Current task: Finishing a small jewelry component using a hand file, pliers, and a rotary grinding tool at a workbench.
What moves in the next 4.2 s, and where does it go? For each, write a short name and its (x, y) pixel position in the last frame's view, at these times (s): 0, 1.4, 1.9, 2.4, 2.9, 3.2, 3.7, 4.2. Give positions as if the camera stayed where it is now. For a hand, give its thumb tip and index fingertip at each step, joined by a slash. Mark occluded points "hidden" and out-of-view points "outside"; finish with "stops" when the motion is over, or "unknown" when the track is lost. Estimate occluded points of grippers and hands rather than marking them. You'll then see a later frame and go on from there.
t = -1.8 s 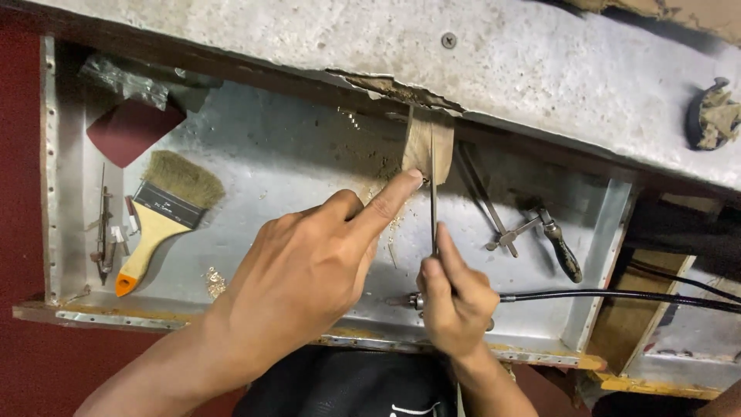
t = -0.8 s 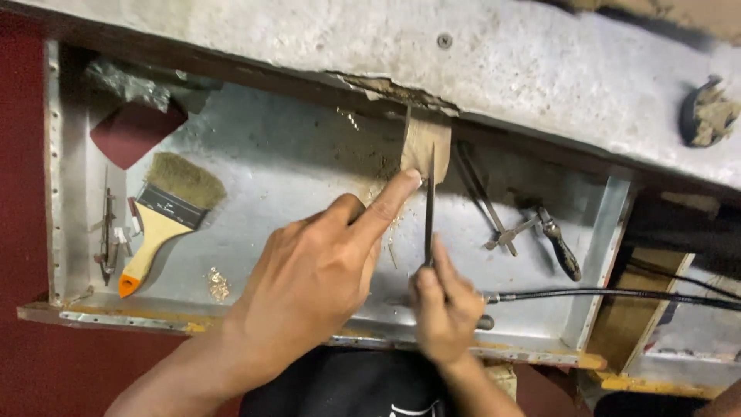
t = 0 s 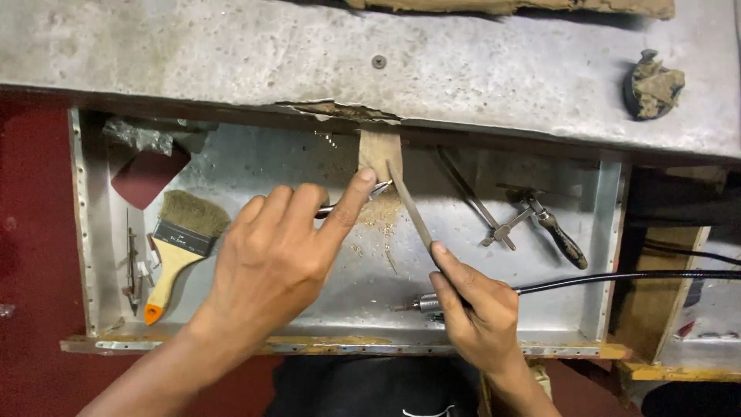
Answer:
metal hand file: (419, 224) (438, 195) (466, 186) (422, 234) (410, 207) (426, 227) (405, 201) (417, 213)
dark-handled pliers: (329, 211) (365, 296) (370, 294) (331, 204) stops
small metal jewelry component: (389, 183) (421, 264) (419, 252) (390, 182) stops
left hand: (311, 208)/(368, 170) (369, 307)/(399, 249) (374, 296)/(402, 242) (329, 198)/(377, 175) (337, 192)/(377, 174) (333, 190)/(381, 172) (339, 196)/(376, 173) (327, 194)/(380, 172)
right hand: (434, 279)/(443, 249) (424, 266)/(423, 264) (431, 258)/(423, 260) (444, 291)/(450, 260) (438, 260)/(434, 235) (452, 279)/(451, 256) (446, 256)/(429, 232) (442, 269)/(443, 242)

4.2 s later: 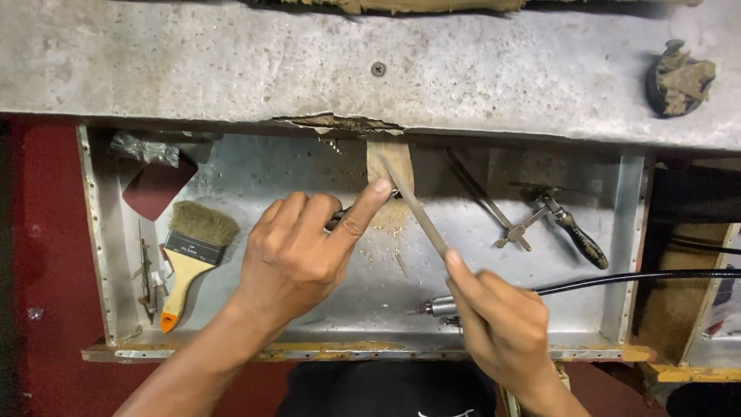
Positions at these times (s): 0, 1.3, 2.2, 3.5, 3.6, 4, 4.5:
metal hand file: (425, 222) (422, 222) (466, 246) (416, 278) (404, 323) (369, 290) (435, 297)
dark-handled pliers: (336, 218) (338, 221) (241, 298) (358, 286) (362, 284) (344, 274) (372, 312)
small metal jewelry component: (396, 193) (395, 193) hidden hidden hidden hidden (413, 311)
left hand: (330, 208)/(384, 184) (334, 210)/(379, 187) (244, 308)/(257, 257) (386, 306)/(383, 275) (386, 304)/(388, 279) (369, 296)/(366, 267) (405, 322)/(394, 288)
right hand: (452, 279)/(452, 253) (446, 274)/(445, 253) (474, 283)/(482, 270) (419, 316)/(421, 313) (396, 328)/(389, 315) (379, 307)/(380, 296) (416, 314)/(424, 299)

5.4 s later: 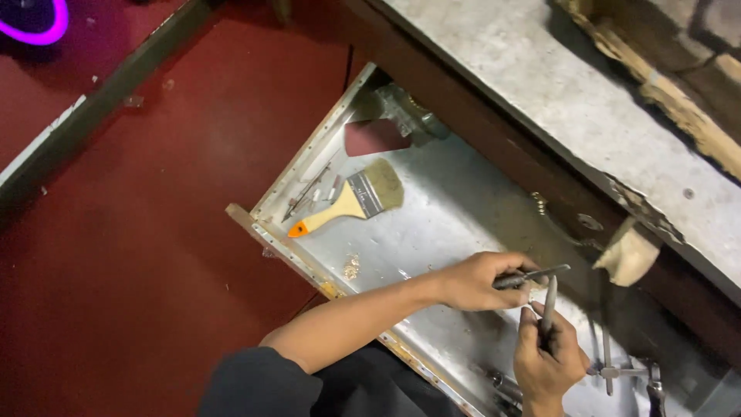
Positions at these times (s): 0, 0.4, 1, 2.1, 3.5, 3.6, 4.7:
metal hand file: (549, 307) (578, 311) (551, 318) (648, 397) (567, 313) (577, 300) (573, 316)
dark-handled pliers: (519, 278) (524, 284) (524, 280) (528, 346) hidden hidden hidden
small metal jewelry component: hidden hidden (537, 304) (568, 362) (606, 282) stops
left hand: (528, 296)/(544, 280) (529, 306)/(546, 284) (536, 306)/(551, 283) (519, 359)/(570, 331) (546, 309)/(602, 276) (546, 307)/(600, 274) (538, 307)/(601, 274)
right hand: (533, 310)/(542, 305) (549, 314)/(549, 311) (543, 312)/(540, 308) (579, 367)/(576, 359) (542, 356)/(571, 335) (547, 343)/(577, 322) (548, 353)/(577, 333)

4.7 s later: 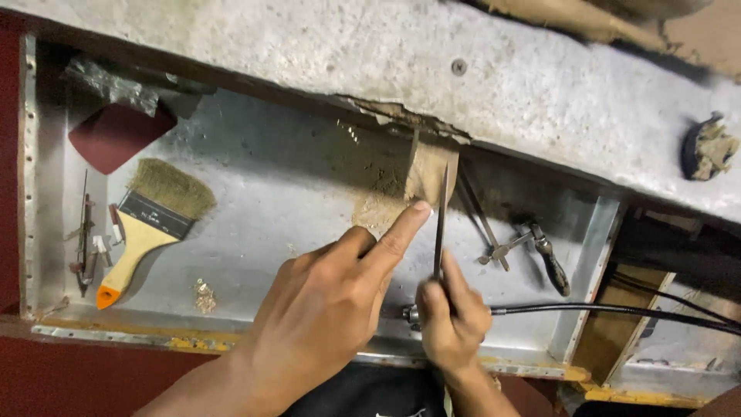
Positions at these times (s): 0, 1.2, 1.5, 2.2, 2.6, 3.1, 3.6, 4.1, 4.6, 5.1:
metal hand file: (440, 235) (440, 220) (445, 234) (538, 261) (532, 259) (459, 225) (445, 244) (441, 225) (451, 256) (446, 227)
dark-handled pliers: hidden hidden hidden (398, 317) (403, 320) (355, 219) (365, 222) stops
small metal jewelry component: (431, 211) (431, 210) (433, 212) (464, 302) (458, 299) (427, 193) (432, 197) hidden hidden hidden
left hand: (380, 273)/(421, 208) (380, 261)/(420, 200) (382, 259)/(423, 204) (357, 360)/(443, 294) (370, 353)/(449, 292) (338, 244)/(421, 193) (350, 213)/(427, 191) (343, 215)/(432, 191) (333, 217)/(434, 193) (339, 216)/(434, 192)
right hand: (431, 285)/(447, 253) (442, 272)/(454, 236) (445, 273)/(457, 243) (474, 302)/(467, 291) (470, 302)/(461, 288) (468, 283)/(489, 260) (459, 297)/(474, 279) (465, 277)/(463, 265) (482, 301)/(472, 291) (472, 276)/(465, 267)

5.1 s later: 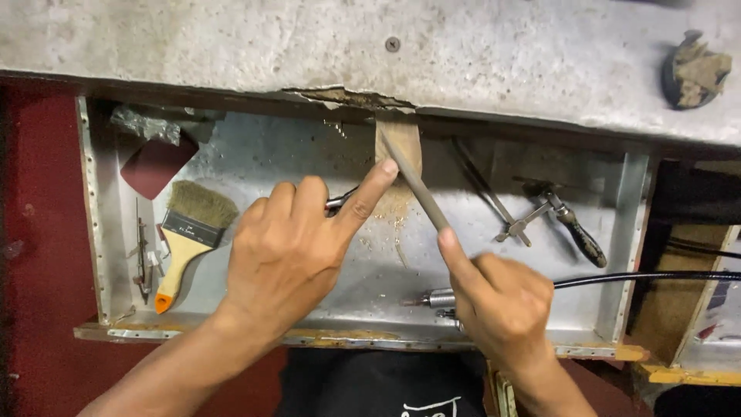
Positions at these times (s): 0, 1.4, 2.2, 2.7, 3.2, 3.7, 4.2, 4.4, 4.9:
metal hand file: (427, 203) (437, 208) (444, 227) (427, 204) (442, 226) (428, 204) (441, 233) (432, 225) (443, 227)
right hand: (463, 248)/(447, 238) (458, 254)/(462, 238) (472, 270)/(461, 232) (453, 255)/(453, 218) (464, 271)/(466, 234) (450, 252)/(436, 213) (461, 279)/(456, 239) (448, 274)/(450, 235) (451, 274)/(471, 223)

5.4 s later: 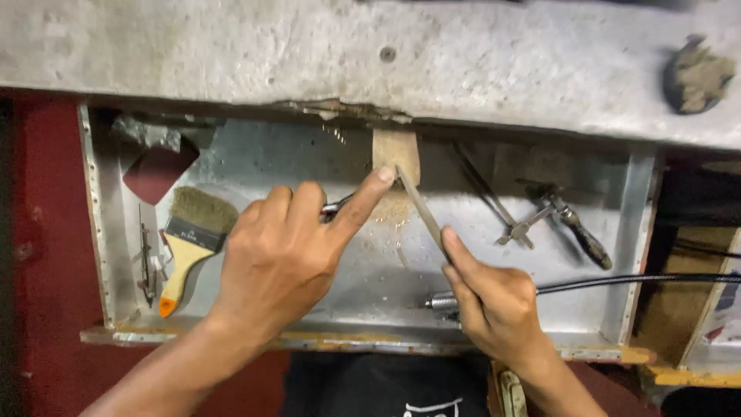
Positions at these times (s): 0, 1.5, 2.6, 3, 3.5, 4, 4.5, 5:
metal hand file: (433, 228) (417, 205) (434, 228) (482, 224) (485, 240) (462, 231) (446, 194) (483, 222)
dark-handled pliers: (331, 208) (336, 233) (337, 232) (344, 293) (371, 310) (369, 309) (346, 242) (363, 303)
small metal jewelry component: hidden (385, 185) (387, 180) (414, 248) (450, 274) (433, 262) (393, 187) (435, 267)
left hand: (299, 206)/(385, 169) (352, 241)/(380, 173) (349, 240)/(383, 167) (367, 299)/(412, 238) (359, 330)/(422, 264) (368, 320)/(418, 255) (353, 250)/(382, 180) (369, 318)/(415, 260)
right hand: (451, 267)/(453, 234) (428, 245)/(425, 202) (451, 265)/(449, 247) (449, 265)/(474, 222) (455, 274)/(456, 262) (439, 265)/(440, 250) (452, 246)/(466, 218) (444, 273)/(445, 261)

